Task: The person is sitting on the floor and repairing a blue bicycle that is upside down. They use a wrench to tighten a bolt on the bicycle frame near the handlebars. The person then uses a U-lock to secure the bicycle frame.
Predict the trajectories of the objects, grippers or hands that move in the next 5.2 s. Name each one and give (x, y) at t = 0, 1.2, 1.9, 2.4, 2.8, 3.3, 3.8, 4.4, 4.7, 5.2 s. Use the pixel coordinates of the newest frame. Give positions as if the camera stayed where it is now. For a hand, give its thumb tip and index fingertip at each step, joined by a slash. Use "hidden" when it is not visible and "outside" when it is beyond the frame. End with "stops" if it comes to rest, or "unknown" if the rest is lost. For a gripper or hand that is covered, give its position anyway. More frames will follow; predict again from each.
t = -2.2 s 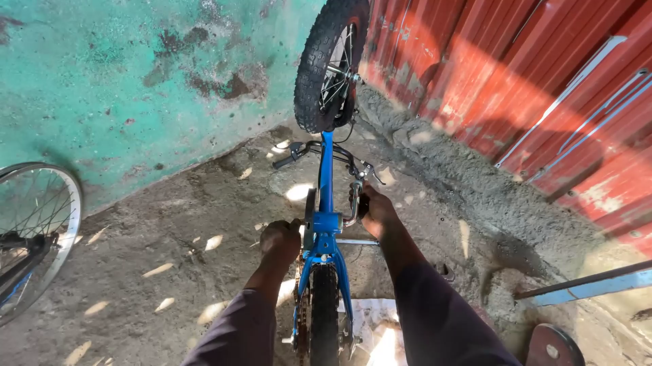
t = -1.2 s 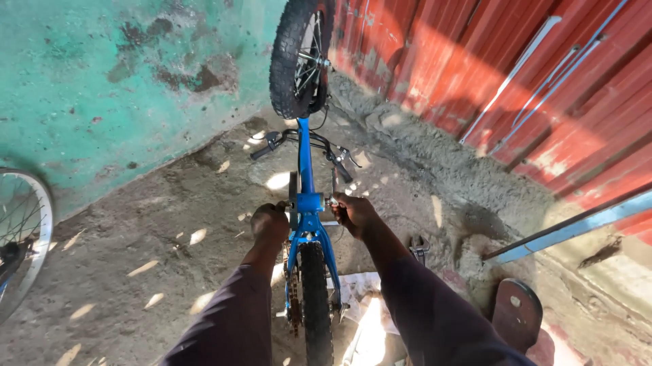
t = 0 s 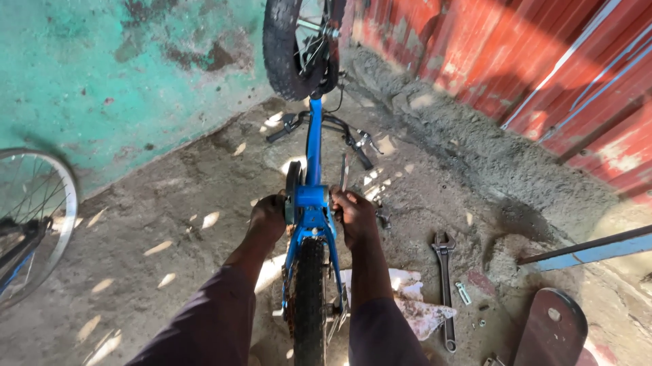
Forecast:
silver bicycle crank arm: (343, 178) (341, 174) (348, 177) (349, 173) (349, 175) (346, 171) (346, 172) (349, 171) stops
left hand: (285, 204)/(284, 210) (291, 194)/(287, 213) (298, 194)/(290, 206) (298, 193)/(289, 205) (295, 194)/(289, 212) (294, 191)/(290, 208) (296, 190)/(292, 211) (300, 194)/(292, 213) stops
right hand: (333, 190)/(333, 200) (338, 194)/(337, 188) (350, 211)/(345, 199) (337, 216)/(334, 194) (346, 240)/(351, 239) (334, 211)/(334, 186) (335, 223)/(339, 213) (341, 185)/(338, 204) (339, 180)/(343, 196) (342, 180)/(344, 200)

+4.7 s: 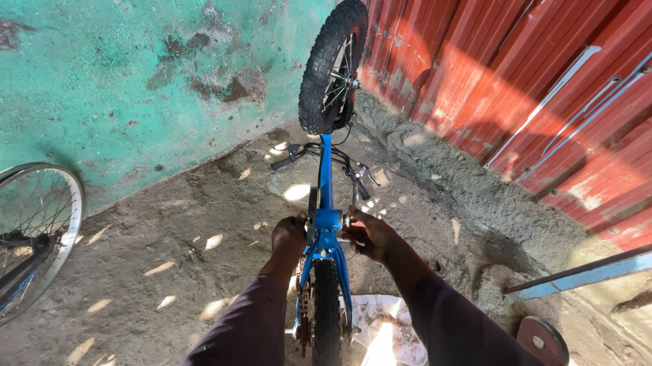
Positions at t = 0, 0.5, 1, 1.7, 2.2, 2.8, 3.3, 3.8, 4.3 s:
left hand: (306, 219)/(297, 230) (305, 221)/(296, 235) (306, 223)/(297, 229) (301, 215)/(303, 223) (303, 216)/(302, 223) (305, 218)/(306, 229) (310, 213)/(307, 222) (311, 219)/(305, 230) (298, 237)/(296, 228)
right hand: (350, 208)/(352, 222) (352, 208)/(352, 227) (348, 211)/(351, 229) (351, 209)/(350, 224) (357, 227)/(359, 223) (356, 239)/(350, 233) (353, 228)/(347, 213) (352, 233)/(350, 227) (346, 227)/(350, 213)

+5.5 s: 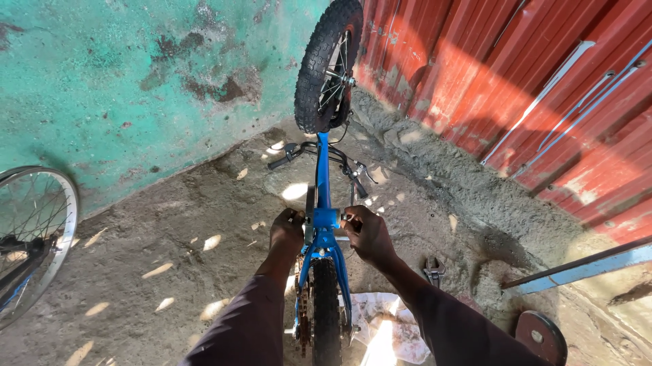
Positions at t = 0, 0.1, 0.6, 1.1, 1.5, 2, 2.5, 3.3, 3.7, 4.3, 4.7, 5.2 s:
right hand: (344, 225)/(346, 214) (344, 224)/(346, 216) (343, 226)/(343, 217) (344, 229)/(344, 215) (346, 228)/(346, 221) (344, 236)/(344, 234) (343, 224)/(345, 215) (355, 212)/(360, 220) (344, 212)/(346, 226) (345, 216)/(350, 222) (343, 217)/(349, 224) (344, 222)/(350, 223)

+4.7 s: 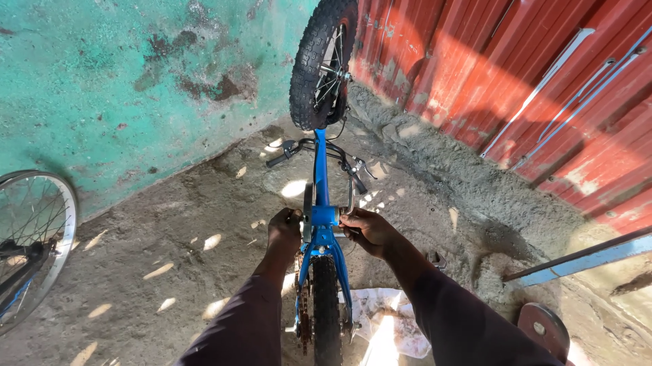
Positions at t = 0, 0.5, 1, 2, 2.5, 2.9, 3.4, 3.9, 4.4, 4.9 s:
right hand: (341, 213)/(347, 219) (342, 218)/(348, 218) (344, 203)/(344, 221) (353, 207)/(347, 211) (342, 231)/(337, 229) (347, 215)/(340, 211) (353, 219)/(343, 215) (346, 219)/(345, 211) (343, 205)/(343, 224) (343, 201)/(345, 220)

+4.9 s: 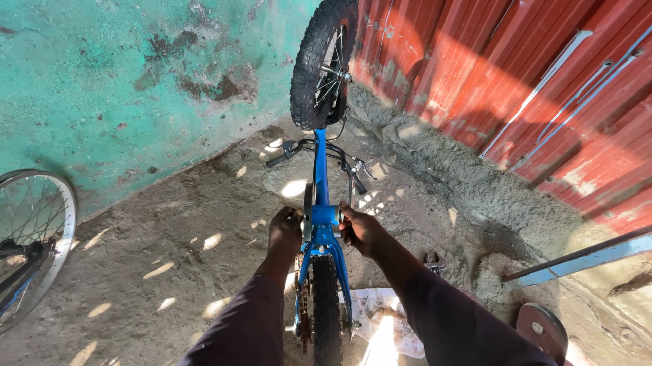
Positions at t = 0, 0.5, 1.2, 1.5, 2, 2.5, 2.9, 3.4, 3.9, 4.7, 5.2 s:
right hand: (343, 201)/(345, 219) (353, 208)/(359, 213) (341, 234)/(339, 232) (344, 215)/(347, 207) (345, 221)/(342, 218) (345, 217)/(340, 206) (349, 222)/(344, 216) (347, 229)/(343, 222) (342, 239)/(334, 228) (345, 235)/(343, 232) (348, 218)/(343, 210)

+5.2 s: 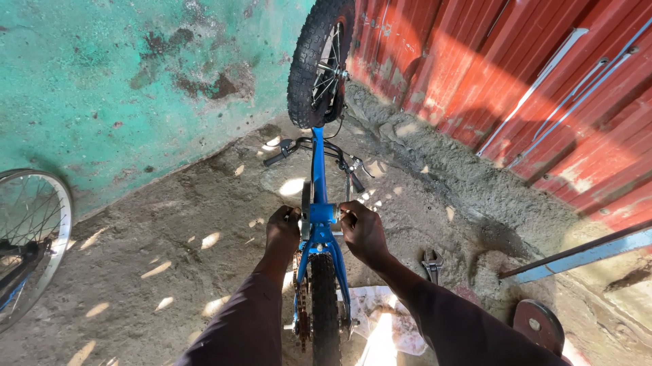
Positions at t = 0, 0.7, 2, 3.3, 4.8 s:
right hand: (346, 218)/(340, 211) (347, 218)/(339, 209) (344, 219)/(339, 207) (342, 228)/(340, 224) (335, 220)/(339, 206)

